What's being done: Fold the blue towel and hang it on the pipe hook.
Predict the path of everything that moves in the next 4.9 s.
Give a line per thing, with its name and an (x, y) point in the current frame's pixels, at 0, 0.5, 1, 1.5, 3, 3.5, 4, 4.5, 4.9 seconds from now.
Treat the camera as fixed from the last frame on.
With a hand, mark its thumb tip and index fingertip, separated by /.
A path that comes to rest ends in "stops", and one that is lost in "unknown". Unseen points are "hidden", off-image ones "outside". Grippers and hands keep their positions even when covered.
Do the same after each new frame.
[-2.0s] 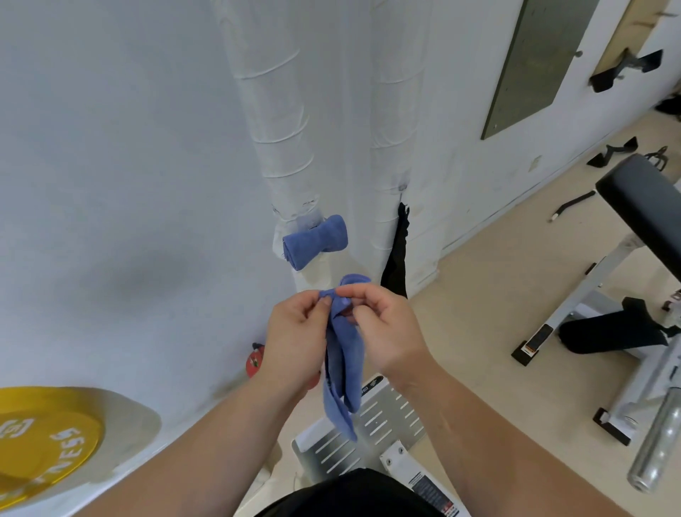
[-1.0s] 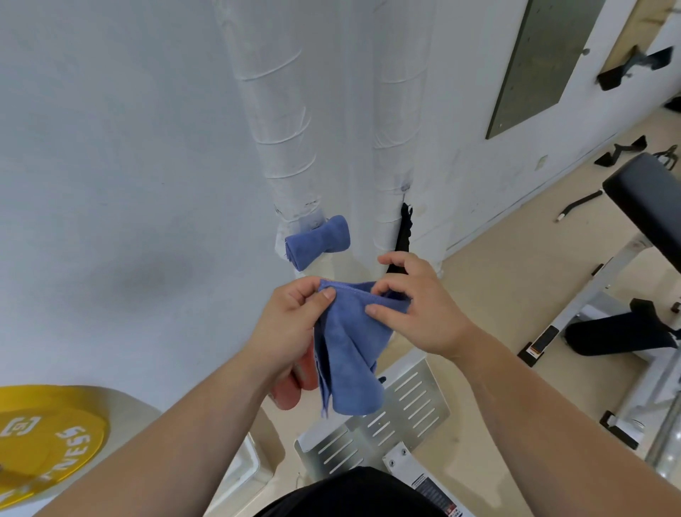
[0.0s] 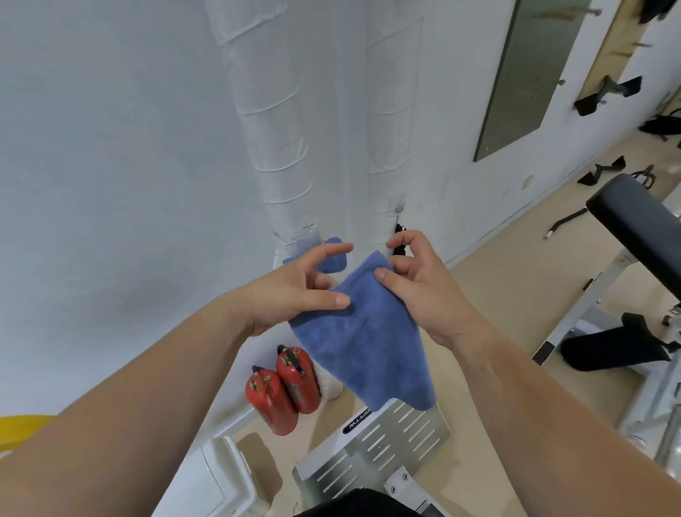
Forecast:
blue towel: (367, 336) (351, 319) (340, 352) (359, 382) (386, 340) (403, 334) (370, 276) (286, 126) outside
left hand: (350, 304)/(355, 252) (346, 269)/(366, 229) (271, 304)/(290, 292) (304, 363)/(329, 334) (370, 344)/(345, 295) (355, 319)/(351, 292) (348, 305)/(339, 253) (260, 142)/(255, 129) (226, 10)/outside
right hand: (378, 270)/(386, 248) (377, 378)/(370, 359) (407, 372)/(397, 374) (401, 368)/(397, 354) (402, 287)/(389, 288) (429, 313)/(422, 284) (391, 298)/(375, 240) (317, 131)/(334, 117) outside

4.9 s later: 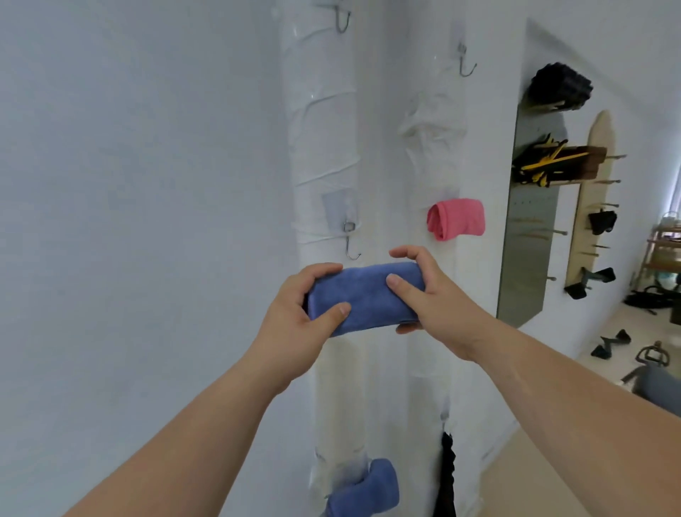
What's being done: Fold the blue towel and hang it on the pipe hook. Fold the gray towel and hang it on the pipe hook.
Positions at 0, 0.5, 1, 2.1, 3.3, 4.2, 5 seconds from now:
blue towel: (365, 297) (361, 225) (357, 231) (359, 235) (369, 250) hidden hidden
left hand: (345, 305)/(339, 268) (343, 243)/(336, 210) (335, 251)/(334, 217) (348, 244)/(330, 210) (353, 308)/(332, 258) outside unknown
right hand: (388, 273)/(390, 253) (377, 212)/(371, 200) (367, 226)/(367, 209) (360, 230)/(355, 198) (402, 300)/(405, 253) outside unknown

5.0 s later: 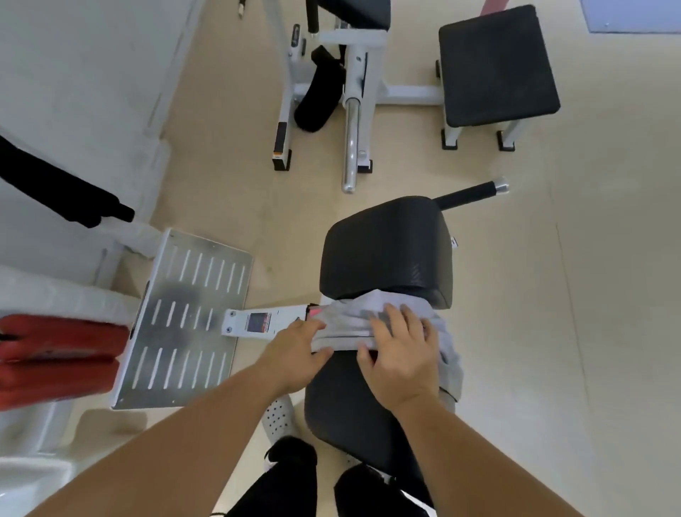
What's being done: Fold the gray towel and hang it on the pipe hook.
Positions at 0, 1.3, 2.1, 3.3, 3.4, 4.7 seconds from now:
gray towel: (385, 325) (392, 390) hidden outside outside outside
left hand: (330, 346)/(323, 320) (369, 321)/(377, 333) unknown
right hand: (363, 341)/(376, 320) (409, 312)/(380, 282) outside outside outside outside

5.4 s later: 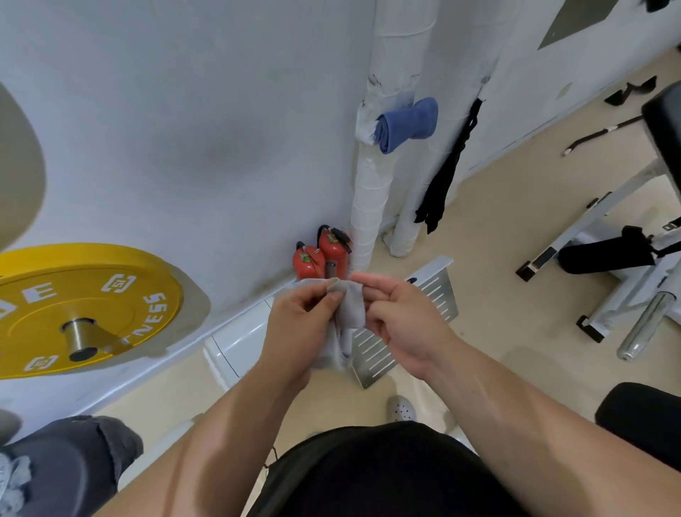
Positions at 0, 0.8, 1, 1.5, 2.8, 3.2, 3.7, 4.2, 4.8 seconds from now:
gray towel: (343, 320) (502, 284) (513, 274) (521, 265) (427, 259) (473, 239) (480, 250) (486, 242) (513, 266)
left hand: (337, 292)/(348, 290) (471, 239)/(480, 237) (478, 231)/(495, 225) (490, 225)/(508, 223) (372, 192)/(378, 202) (357, 207)/(370, 216) (379, 210)/(389, 223) (420, 222)/(425, 227) (488, 220)/(507, 219)
right hand: (365, 316)/(348, 281) (483, 238)/(496, 245) (490, 231)/(509, 242) (495, 228)/(507, 232) (479, 282)/(497, 283) (537, 218)/(553, 208) (550, 203)/(548, 202) (536, 202)/(537, 206) (502, 231)/(500, 218)

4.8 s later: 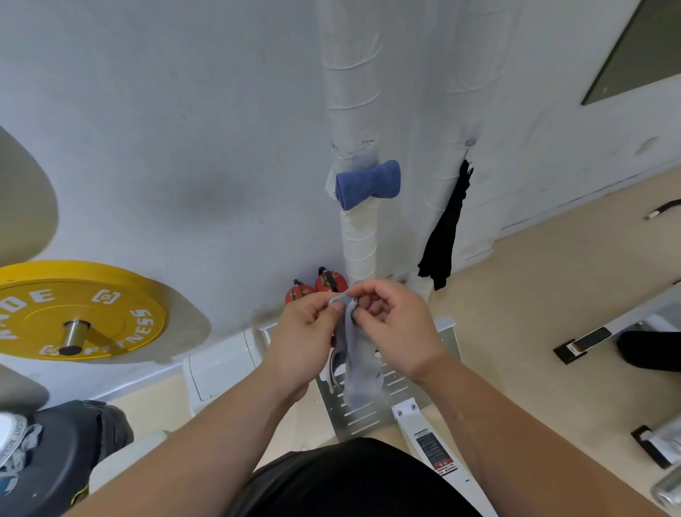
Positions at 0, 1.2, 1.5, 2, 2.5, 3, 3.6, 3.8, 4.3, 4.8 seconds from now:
gray towel: (355, 352) (342, 329) (333, 293) (283, 267) (227, 259) (196, 272) (187, 302) (182, 297) (189, 276) (205, 296)
left hand: (339, 298)/(361, 299) (321, 277)/(340, 279) (288, 250)/(304, 258) (263, 229)/(286, 170) (213, 205)/(236, 200) (123, 255)/(143, 235) (167, 289)/(152, 238) (173, 286)/(151, 234) (189, 288)/(165, 228) (188, 285)/(217, 246)
right hand: (359, 311)/(346, 298) (368, 311)/(378, 304) (373, 257)/(386, 255) (305, 199)/(299, 165) (239, 293)/(246, 274) (259, 272)/(256, 270) (217, 271)/(222, 259) (204, 264)/(211, 255) (216, 260)/(209, 249) (225, 279)/(220, 263)

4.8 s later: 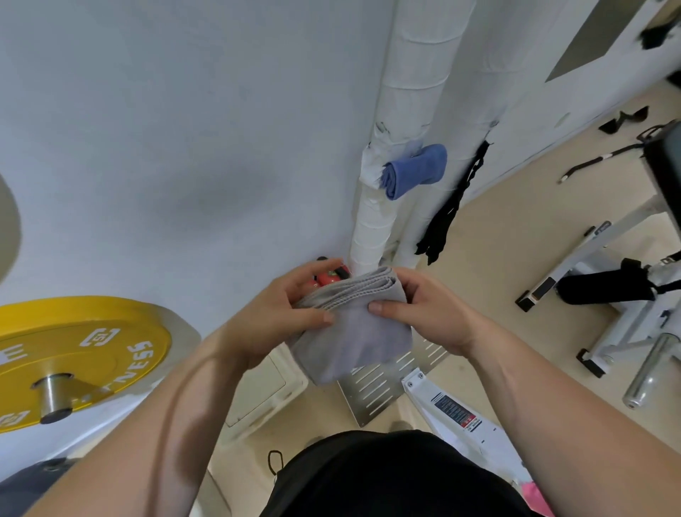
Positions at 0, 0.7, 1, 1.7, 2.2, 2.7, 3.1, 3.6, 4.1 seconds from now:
gray towel: (351, 327) (486, 241) (525, 191) (472, 153) (525, 76) outside outside outside hidden
left hand: (332, 319)/(340, 264) (443, 216)/(451, 188) (519, 213)/(503, 135) (444, 171)/(450, 145) (483, 72)/(509, 21) outside outside outside unknown
right hand: (370, 304)/(358, 286) (511, 222)/(502, 222) (536, 184)/(537, 164) (491, 166)/(491, 145) (557, 54)/(567, 32) outside outside outside unknown

